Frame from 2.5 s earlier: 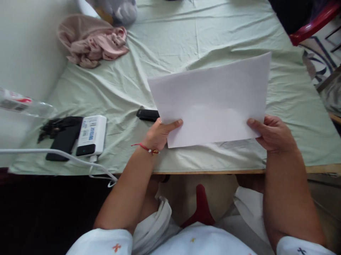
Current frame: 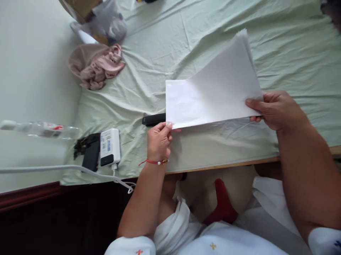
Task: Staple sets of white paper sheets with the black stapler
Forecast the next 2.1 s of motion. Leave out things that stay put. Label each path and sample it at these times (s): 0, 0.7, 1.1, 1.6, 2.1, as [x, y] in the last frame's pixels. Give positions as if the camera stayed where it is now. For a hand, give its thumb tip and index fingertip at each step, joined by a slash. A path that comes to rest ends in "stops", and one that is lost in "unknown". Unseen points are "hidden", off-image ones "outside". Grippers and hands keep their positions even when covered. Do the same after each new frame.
stack of white paper sheets: [214, 94] [222, 86] [214, 91] [214, 93] [216, 88]
left hand: [176, 122]/[172, 126] [152, 123]/[154, 118] [159, 123]/[160, 113] [160, 124]/[161, 113] [161, 123]/[163, 115]

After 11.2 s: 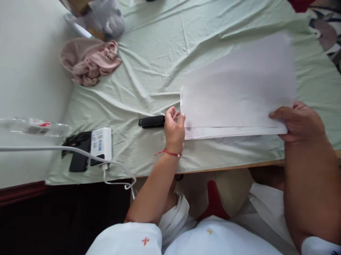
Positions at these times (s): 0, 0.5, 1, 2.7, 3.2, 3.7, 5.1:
stack of white paper sheets: [237, 96] [229, 104] [226, 88] [226, 104] [224, 103] hidden [220, 119]
left hand: [183, 113]/[175, 108] [193, 116]/[185, 121] [190, 115]/[184, 122] [185, 120]/[180, 119] [187, 125]/[180, 121] unknown

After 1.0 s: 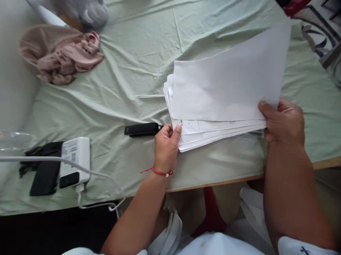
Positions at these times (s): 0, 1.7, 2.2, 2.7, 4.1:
stack of white paper sheets: [226, 92] [226, 109] [226, 110] hidden [220, 126]
left hand: [186, 123]/[179, 129] [181, 129]/[175, 127] [183, 134]/[174, 129] unknown
right hand: [255, 102]/[260, 99] [252, 125]/[264, 121] unknown

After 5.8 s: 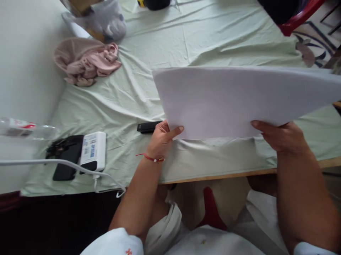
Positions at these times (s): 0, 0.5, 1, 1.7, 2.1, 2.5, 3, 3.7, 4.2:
stack of white paper sheets: [230, 101] [231, 112] [236, 119] [215, 118] [213, 112] [224, 93] [223, 99] [210, 103] [211, 103]
black stapler: [150, 127] [150, 127] [150, 127] [150, 127] [150, 127] [150, 127] [157, 126] [155, 127] [155, 129]
left hand: [189, 127]/[183, 120] [190, 133]/[185, 123] [191, 135]/[186, 136] [193, 131]/[189, 130] [188, 128]/[185, 126] [186, 120]/[182, 135] [152, 116]/[157, 124] [157, 124]/[163, 120] [159, 126]/[165, 122]

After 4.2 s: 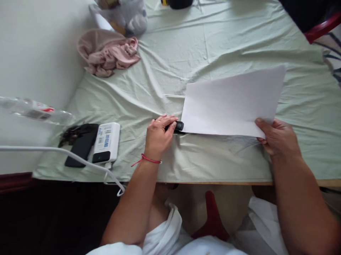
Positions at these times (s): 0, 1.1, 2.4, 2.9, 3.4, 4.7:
stack of white paper sheets: [230, 106] [233, 98] [241, 100] [243, 102] [250, 97] [257, 95]
black stapler: [170, 126] [159, 125] stops
left hand: [174, 123]/[180, 120] [169, 111]/[172, 110] [194, 113]/[181, 124] [194, 112]/[180, 123] [203, 115]/[187, 126] [205, 120]/[198, 121]
right hand: [251, 118]/[260, 125] [262, 119]/[268, 118] [275, 115]/[280, 114] [278, 116]/[281, 114] [284, 114]/[289, 114] [291, 112]/[293, 113]

